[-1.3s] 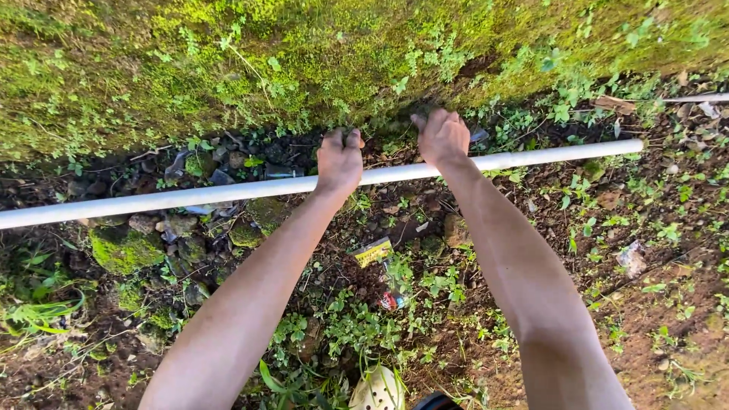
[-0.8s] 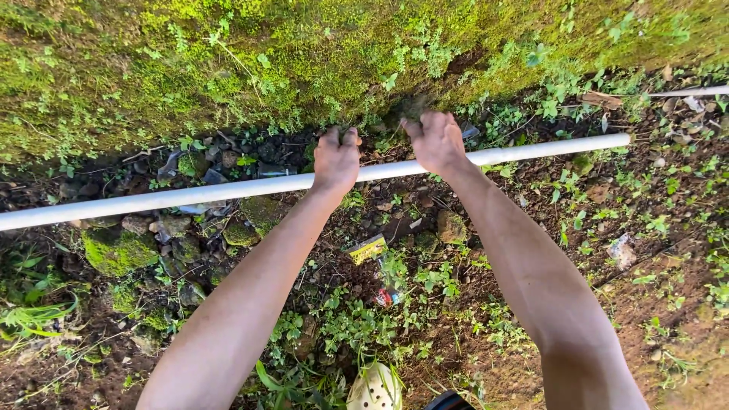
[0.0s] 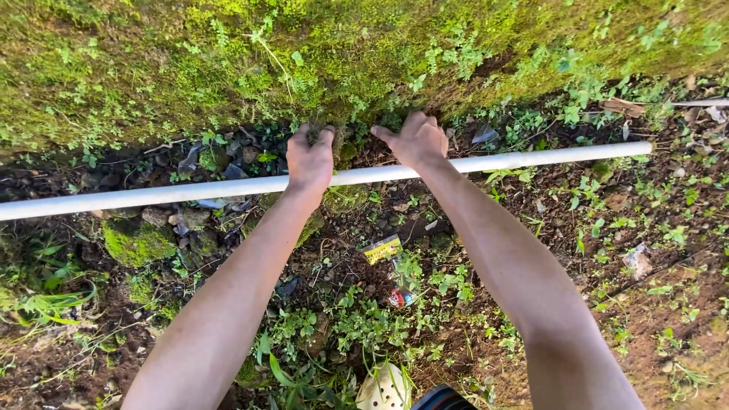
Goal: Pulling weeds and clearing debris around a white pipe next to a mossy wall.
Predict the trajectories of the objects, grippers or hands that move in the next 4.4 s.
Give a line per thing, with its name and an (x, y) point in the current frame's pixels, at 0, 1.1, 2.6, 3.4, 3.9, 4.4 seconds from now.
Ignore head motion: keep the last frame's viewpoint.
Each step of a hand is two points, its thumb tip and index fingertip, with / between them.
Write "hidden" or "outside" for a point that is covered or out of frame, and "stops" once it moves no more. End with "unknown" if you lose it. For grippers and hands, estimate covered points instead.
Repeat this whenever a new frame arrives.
clump of pulled weeds and soil: (316, 133) (337, 131) (339, 120) (356, 126) (344, 129) (340, 136)
left hand: (327, 129)/(310, 122) (358, 124)/(353, 136) (363, 104)/(342, 114) (376, 119)/(379, 125) (365, 122)/(369, 130) (360, 129)/(364, 131)
right hand: (373, 129)/(411, 129) (385, 111)/(389, 129) (408, 82)/(405, 100) (462, 51)/(455, 83) (433, 49)/(426, 83) (425, 61)/(418, 78)

